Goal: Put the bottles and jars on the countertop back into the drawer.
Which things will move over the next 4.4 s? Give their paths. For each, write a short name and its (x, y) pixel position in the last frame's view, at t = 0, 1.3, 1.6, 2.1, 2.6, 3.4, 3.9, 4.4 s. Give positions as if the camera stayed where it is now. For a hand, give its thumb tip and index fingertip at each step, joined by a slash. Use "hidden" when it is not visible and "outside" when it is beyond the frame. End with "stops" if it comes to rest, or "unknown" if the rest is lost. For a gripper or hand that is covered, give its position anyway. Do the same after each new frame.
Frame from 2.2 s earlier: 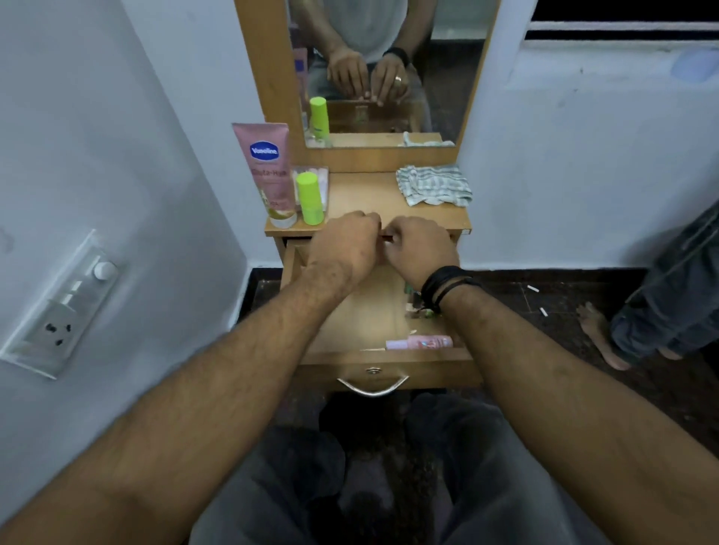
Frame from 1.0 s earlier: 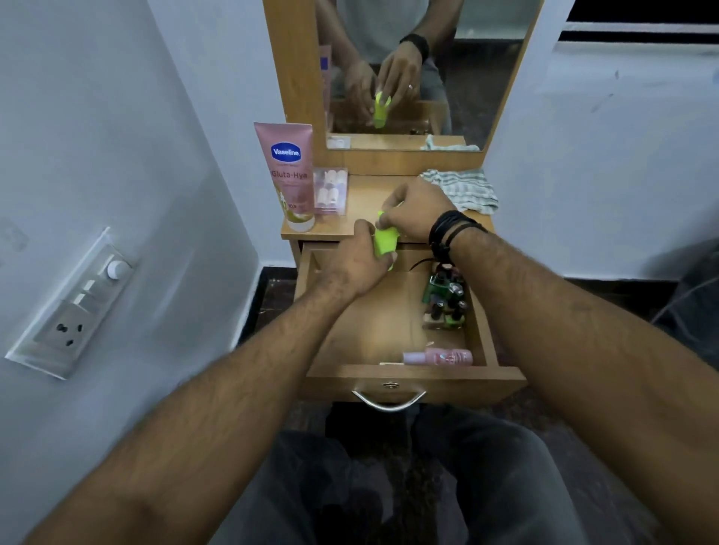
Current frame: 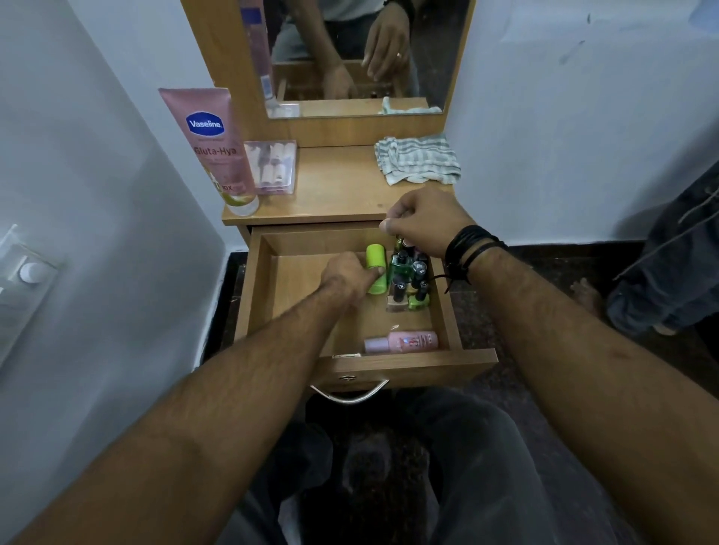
lime green bottle: (376, 269) (358, 276) stops
pink Vaseline lotion tube: (216, 152) (222, 158) (243, 177) (294, 319) (314, 334) stops
clear plastic box of pink items: (271, 167) (271, 167) (271, 167) (271, 167) (271, 167) (250, 167) (253, 177) (257, 230)
left hand: (381, 265)/(368, 266) (208, 99)/(204, 86) (199, 142)/(197, 135) (280, 312)/(278, 300) (291, 342)/(285, 321) (255, 200)/(238, 183) (249, 198)/(238, 194) (246, 241)/(250, 242)
right hand: (383, 223)/(390, 226) (227, 201)/(243, 164) (281, 242)/(291, 195) (348, 313)/(337, 294) (353, 328)/(345, 315) (273, 193)/(284, 164) (270, 202)/(276, 178) (284, 244)/(289, 224)

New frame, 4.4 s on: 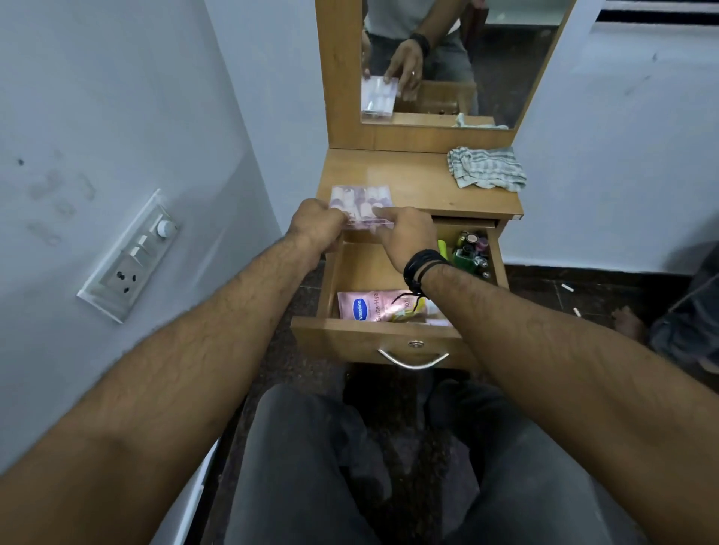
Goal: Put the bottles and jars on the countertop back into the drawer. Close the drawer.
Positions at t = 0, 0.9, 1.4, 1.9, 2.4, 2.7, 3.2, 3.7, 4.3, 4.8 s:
clear plastic box of pink items: (361, 207) (379, 259) (378, 252) (372, 256) (367, 255) stops
left hand: (343, 218)/(346, 219) (357, 261)/(356, 264) (373, 262)/(362, 249) (365, 286)/(364, 269) (367, 288)/(369, 265) (377, 299)/(369, 292) (382, 301)/(371, 294) (388, 302)/(387, 295) (382, 443)/(397, 374) (383, 431)/(402, 363)
right hand: (374, 223)/(377, 209) (396, 271)/(390, 260) (398, 262)/(387, 254) (399, 276)/(389, 269) (383, 277)/(380, 272) (397, 286)/(404, 293) (393, 287)/(402, 290) (407, 292)/(413, 303) (412, 422)/(417, 365) (418, 421)/(422, 358)

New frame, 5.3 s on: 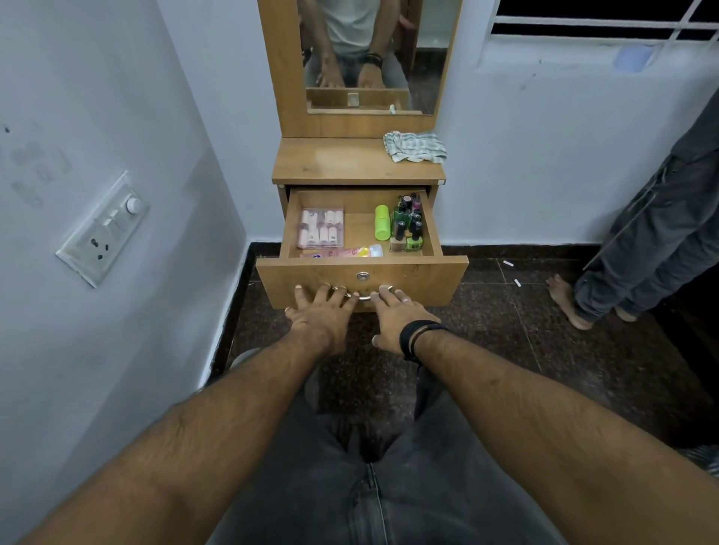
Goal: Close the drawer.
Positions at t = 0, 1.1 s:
wooden drawer with metal handle: (362, 256) (362, 223)
left hand: (340, 344)/(355, 291) (350, 278)/(353, 226)
right hand: (374, 338)/(373, 293) (370, 265)/(368, 233)

